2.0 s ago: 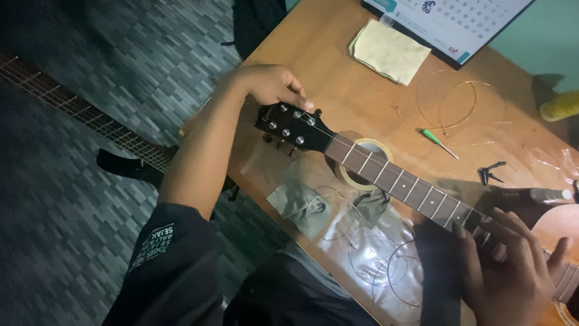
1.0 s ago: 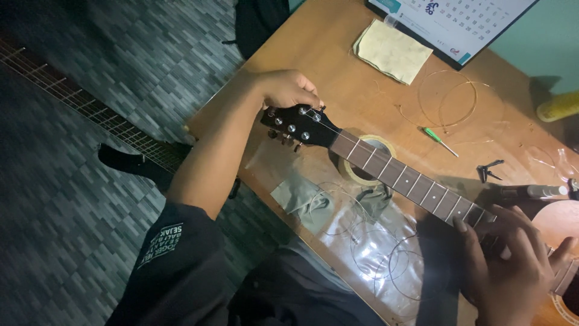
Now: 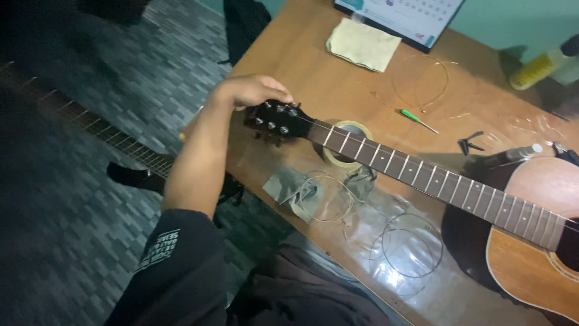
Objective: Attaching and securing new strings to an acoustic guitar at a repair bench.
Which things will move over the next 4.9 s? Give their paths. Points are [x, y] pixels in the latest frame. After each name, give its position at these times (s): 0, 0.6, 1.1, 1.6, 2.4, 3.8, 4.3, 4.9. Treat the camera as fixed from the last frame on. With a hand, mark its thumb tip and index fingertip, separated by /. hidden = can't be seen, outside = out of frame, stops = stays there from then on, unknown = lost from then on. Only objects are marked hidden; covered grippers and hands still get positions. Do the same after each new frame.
thin metal guitar string: [452, 183] [450, 184] [450, 184] [438, 178] [433, 182] [398, 165] [392, 159] [392, 158]
left hand: [288, 96]/[289, 101] [292, 100]/[281, 104] [286, 100]/[282, 104] [292, 102]/[288, 109] [281, 103]/[281, 107] [276, 99]/[282, 110] [274, 101]/[280, 112] [281, 106]/[275, 111]
right hand: [385, 270]/[391, 275] [400, 271]/[405, 275] [430, 268]/[437, 271] unknown

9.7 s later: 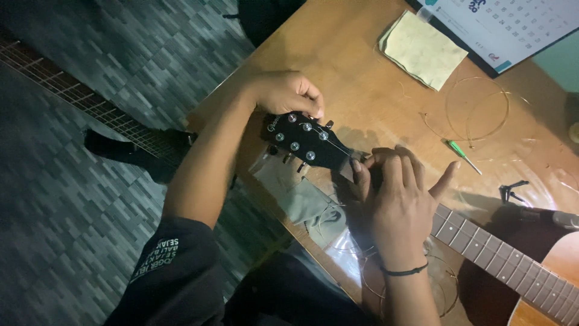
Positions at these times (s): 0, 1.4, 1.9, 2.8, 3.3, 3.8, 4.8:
thin metal guitar string: [474, 235] [452, 233] [452, 232] [453, 230] [456, 233] [464, 236] [464, 239]
left hand: [322, 114]/[317, 122] [300, 116]/[297, 121] [298, 117]/[298, 119] [300, 118]/[301, 117] [306, 113]/[292, 116] [303, 111]/[294, 117] [307, 110]/[303, 120]
right hand: [361, 166]/[374, 174] [318, 149]/[327, 146] [311, 138]/[317, 133] [310, 134]/[320, 134] [313, 137]/[319, 134] stops

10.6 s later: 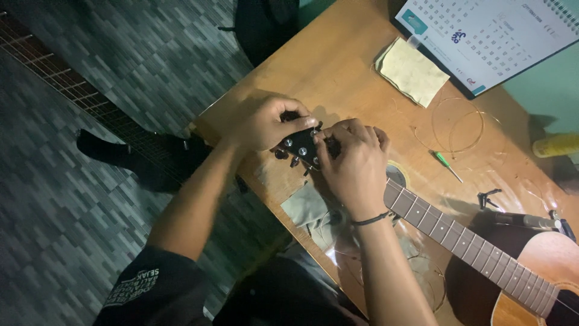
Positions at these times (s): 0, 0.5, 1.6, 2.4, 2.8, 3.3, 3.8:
thin metal guitar string: [456, 232] [455, 231] [452, 231] [480, 276] [496, 300] [494, 317] [438, 296]
left hand: [314, 119]/[312, 123] [316, 121]/[315, 126] [313, 122]/[313, 123] [481, 294]/[480, 294] [526, 312]/[460, 308] outside [412, 292]/outside
right hand: [319, 139]/[325, 140] [320, 138]/[326, 140] [320, 144]/[321, 143] outside/[388, 311] outside outside outside/[485, 320]

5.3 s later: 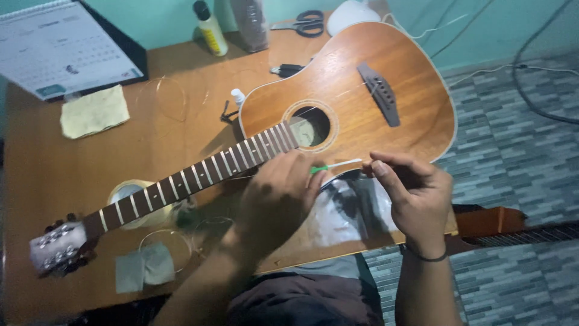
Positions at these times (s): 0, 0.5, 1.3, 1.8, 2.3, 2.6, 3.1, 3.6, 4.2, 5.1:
small green-handled screwdriver: [329, 167] [367, 163] [369, 96] [368, 97] [368, 98] [369, 96] [368, 97] [366, 100] [365, 95] hidden
left hand: [320, 173]/[318, 166] [363, 168]/[361, 167] [361, 109]/[358, 113] [363, 109]/[359, 116] [360, 110]/[357, 119] [360, 111]/[363, 116] [361, 110]/[361, 117] [361, 110]/[357, 117] [357, 102]/[356, 109] [363, 102]/[360, 110]
right hand: [372, 165]/[371, 154] [389, 152]/[394, 144] [391, 101]/[385, 90] [385, 106]/[372, 88] [383, 108]/[371, 87] [383, 107]/[372, 87] [383, 110]/[372, 87] stops

